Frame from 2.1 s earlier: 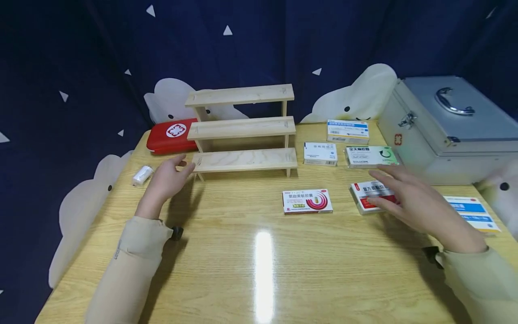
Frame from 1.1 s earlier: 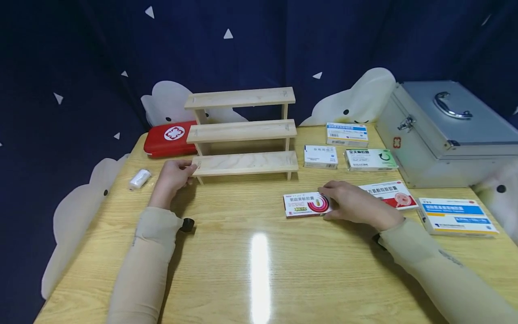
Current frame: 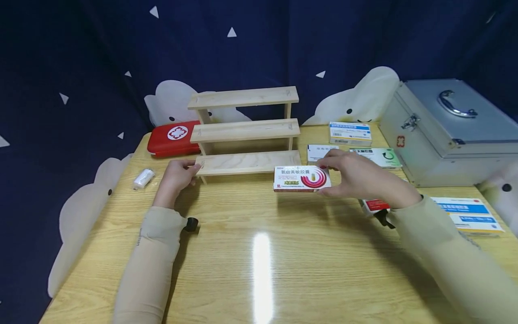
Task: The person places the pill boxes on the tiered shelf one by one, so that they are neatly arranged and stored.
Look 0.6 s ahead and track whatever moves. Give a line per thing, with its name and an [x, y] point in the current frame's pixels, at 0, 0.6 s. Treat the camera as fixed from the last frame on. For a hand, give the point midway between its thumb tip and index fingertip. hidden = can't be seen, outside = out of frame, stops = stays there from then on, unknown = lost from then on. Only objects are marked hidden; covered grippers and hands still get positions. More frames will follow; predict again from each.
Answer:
white pill box with magenta swirl: [302, 178] [259, 115]
right hand: [320, 179] [279, 119]

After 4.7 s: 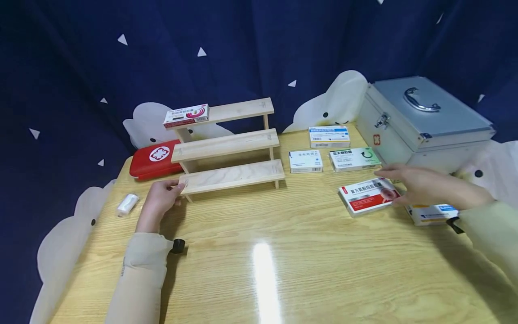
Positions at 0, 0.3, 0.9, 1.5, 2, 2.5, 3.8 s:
red and white pill box: [370, 195] [370, 195] [369, 195] [355, 182] [331, 160] [298, 133] [244, 102]
right hand: [384, 189] [383, 191] [380, 193] [367, 183] [344, 161] [310, 131] [256, 98]

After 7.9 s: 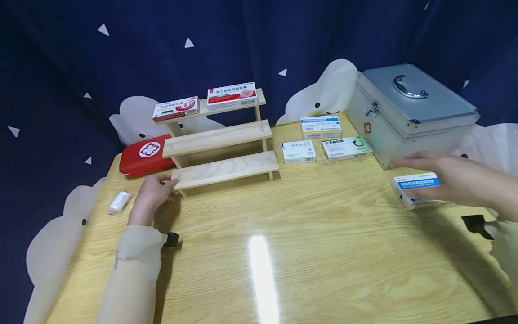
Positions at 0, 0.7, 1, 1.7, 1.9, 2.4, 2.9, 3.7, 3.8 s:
large blue, white and yellow pill box: [426, 190] [427, 190] [426, 190] [419, 195] [408, 193] [358, 172] [284, 147] [194, 140] [188, 141]
right hand: [403, 180] [441, 188] [441, 187] [428, 199] [416, 194] [370, 174] [295, 148] [205, 138] [198, 140]

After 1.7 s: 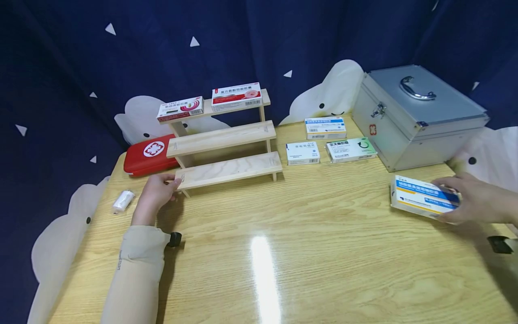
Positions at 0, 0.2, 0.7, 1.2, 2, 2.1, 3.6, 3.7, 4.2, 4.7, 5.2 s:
large blue, white and yellow pill box: [426, 198] [414, 196] [364, 174] [289, 149] [198, 140] [192, 141] [187, 144] stops
right hand: [435, 202] [423, 198] [375, 176] [300, 149] [209, 138] [202, 140] [198, 142] [202, 140] [289, 120] [334, 129] [321, 145]

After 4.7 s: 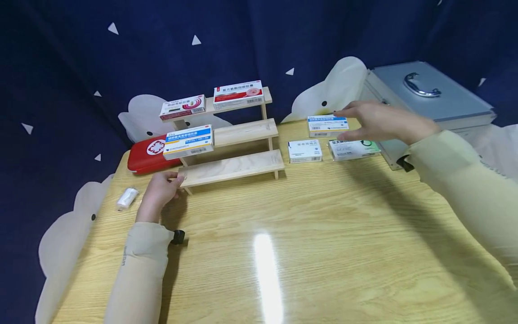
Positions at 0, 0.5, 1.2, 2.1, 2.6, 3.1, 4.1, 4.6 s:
small white pill box: [305, 150] [305, 150] [304, 150] [316, 132] [297, 124] [262, 127] [247, 129] [247, 129]
right hand: [336, 127] [323, 143] [311, 150] [323, 130] [306, 122] [272, 124] [255, 126] [261, 124]

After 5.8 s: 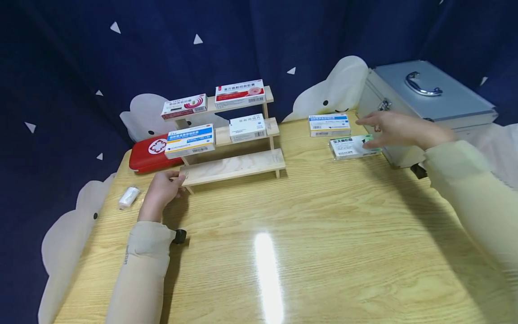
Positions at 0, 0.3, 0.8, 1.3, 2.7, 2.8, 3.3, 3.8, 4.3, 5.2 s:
green and white pill box: [355, 147] [355, 147] [354, 147] [354, 146] [328, 157] [317, 160] [243, 179] [206, 174] [200, 171] [201, 172]
right hand: [361, 134] [361, 144] [360, 143] [363, 147] [342, 158] [332, 161] [260, 178] [223, 174] [215, 171] [214, 171]

